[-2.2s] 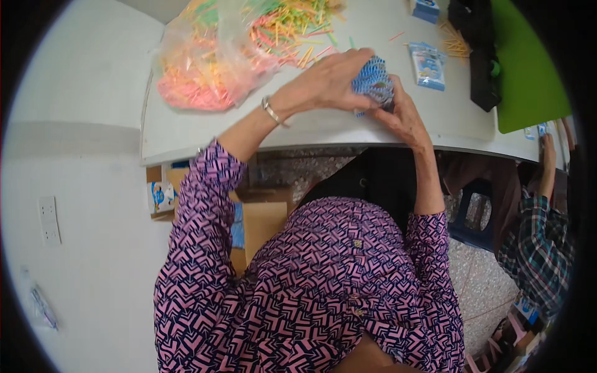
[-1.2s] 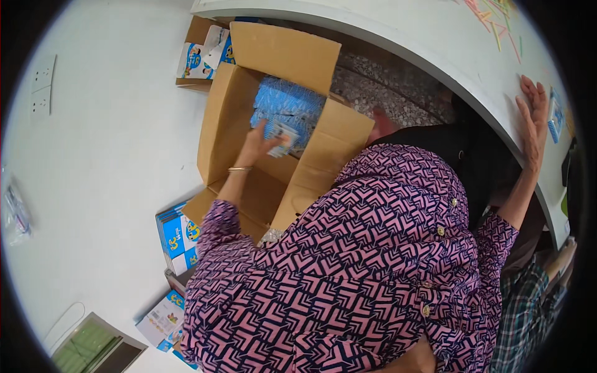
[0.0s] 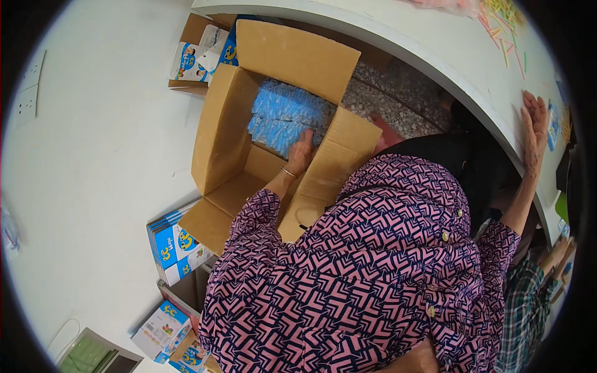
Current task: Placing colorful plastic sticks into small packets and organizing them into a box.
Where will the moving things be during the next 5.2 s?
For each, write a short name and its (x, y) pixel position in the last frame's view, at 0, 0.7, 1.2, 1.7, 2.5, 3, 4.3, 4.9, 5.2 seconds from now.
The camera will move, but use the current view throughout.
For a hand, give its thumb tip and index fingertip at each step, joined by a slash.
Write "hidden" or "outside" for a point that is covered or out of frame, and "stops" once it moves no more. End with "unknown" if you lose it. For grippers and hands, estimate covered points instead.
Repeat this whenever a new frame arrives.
bundle of blue and white packets: (295, 138) (278, 130) hidden hidden hidden hidden hidden hidden hidden
blue and white packet: (552, 126) (552, 126) (547, 120) (528, 106) (506, 91) (502, 86) (518, 58) hidden (495, 7)
clear plastic bag of colorful sticks: (457, 6) (457, 6) (457, 6) (457, 6) (457, 6) outside hidden hidden hidden
left hand: (318, 148)/(313, 132) (310, 130)/(306, 118) (329, 111)/(318, 99) (534, 101)/(532, 97) (521, 73)/(515, 68) unknown
right hand: (526, 108)/(536, 96) (556, 133)/(565, 139) (554, 130)/(557, 134) (537, 123)/(543, 116) (520, 103)/(513, 98) (519, 100)/(512, 97) (538, 76)/(529, 76) unknown

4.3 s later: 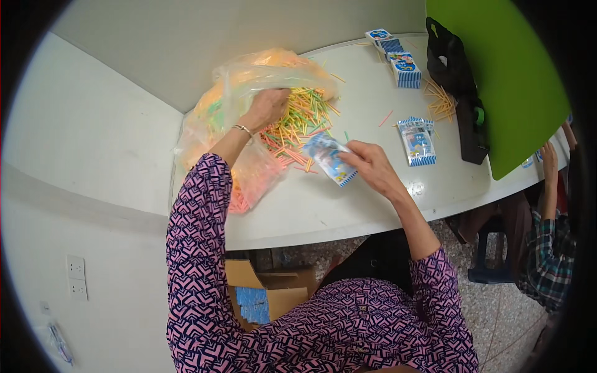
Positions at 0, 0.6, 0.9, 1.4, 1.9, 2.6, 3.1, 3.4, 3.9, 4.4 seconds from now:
blue and white packet: (330, 158) (315, 106) (312, 115) (324, 84) (326, 62) (351, 70) (349, 66) (349, 66) (317, 98) (256, 82)
clear plastic bag of colorful sticks: (247, 121) (247, 112) (238, 115) (251, 113) (251, 111) (252, 115) (249, 116) (249, 117) (243, 121) (239, 132)
left hand: (284, 100)/(286, 93) (316, 73)/(312, 74) (321, 89)/(322, 87) (318, 83)/(317, 75) (321, 74)/(319, 70) (326, 86)/(325, 83) (307, 110)/(311, 103) (316, 115)/(318, 106) (326, 130)/(323, 109) (226, 126)/(224, 122)
right hand: (342, 155)/(345, 159) (323, 97)/(322, 97) (323, 106)/(321, 105) (331, 84)/(332, 86) (334, 61)/(329, 62) (356, 71)/(357, 73) (352, 64)/(355, 68) (353, 63)/(355, 67) (306, 90)/(306, 94) (257, 81)/(255, 83)

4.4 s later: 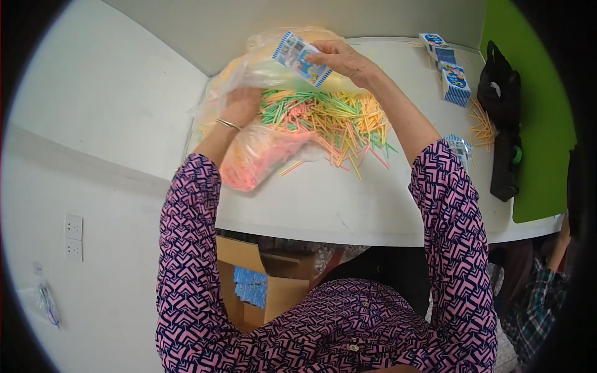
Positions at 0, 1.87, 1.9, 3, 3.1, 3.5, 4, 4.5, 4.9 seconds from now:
blue and white packet: (301, 59) (332, 66) (330, 66) (331, 92) (332, 93) (374, 89) (395, 190) (393, 201) (389, 200)
clear plastic bag of colorful sticks: (271, 107) (277, 105) (276, 105) (271, 114) (270, 114) (278, 116) (286, 126) stops
left hand: (257, 98)/(255, 93) (282, 105)/(307, 71) (281, 104)/(304, 71) (296, 117)/(311, 95) (295, 119)/(310, 97) (297, 124)/(314, 91) (391, 177)/(389, 166) (388, 180)/(388, 170) (327, 104)/(319, 95)
right hand: (304, 59)/(300, 60) (333, 64)/(330, 66) (332, 65)/(330, 67) (335, 95)/(343, 98) (336, 96)/(342, 99) (382, 97)/(383, 100) (401, 191)/(398, 188) (401, 201)/(401, 205) (400, 200)/(400, 207)

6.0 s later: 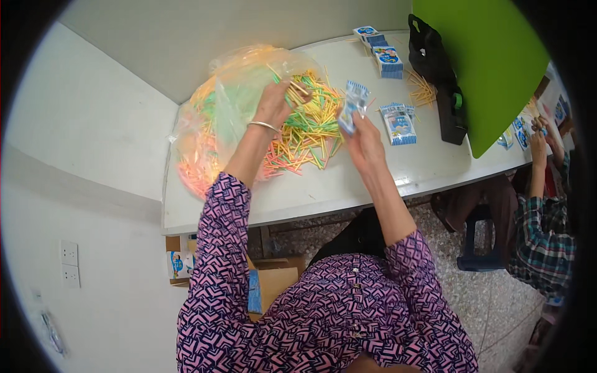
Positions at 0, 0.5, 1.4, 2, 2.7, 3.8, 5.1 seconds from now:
blue and white packet: (353, 105) (350, 103) (352, 152) (356, 158) (378, 150) (363, 158) (373, 152)
small bunch of green and yellow sticks: (291, 88) (319, 110) (335, 119) (344, 129) (378, 147) (365, 164) (372, 160)
small bunch of yellow and orange sticks: hidden hidden hidden hidden hidden (353, 128) (374, 157)
left hand: (288, 76)/(296, 80) (331, 103)/(330, 100) (330, 90)/(350, 104) (346, 118)/(359, 120) (320, 152)/(328, 147) (356, 120)/(360, 123) (378, 148)/(378, 128)
right hand: (353, 113)/(346, 110) (351, 106)/(344, 100) (363, 152)/(357, 156) (365, 160)/(358, 163) (388, 156)/(387, 162) (374, 163)/(370, 163) (382, 156)/(375, 151)

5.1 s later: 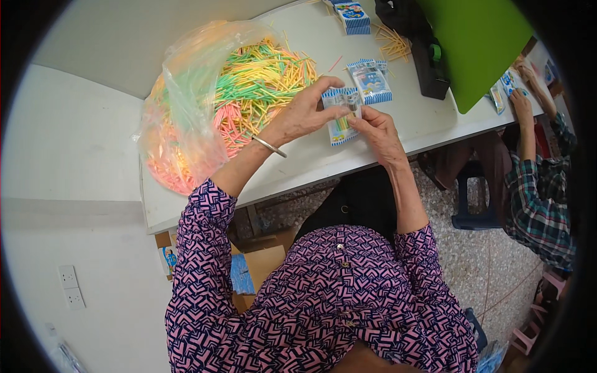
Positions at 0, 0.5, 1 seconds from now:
blue and white packet: (342, 116) (352, 122) (348, 126)
small bunch of yellow and orange sticks: (344, 121) (356, 128) (353, 130)
left hand: (345, 111)/(344, 89) (352, 117)/(348, 96) (297, 102)/(293, 80)
right hand: (351, 119)/(344, 114) (354, 130)/(348, 126) (369, 77)/(381, 70)

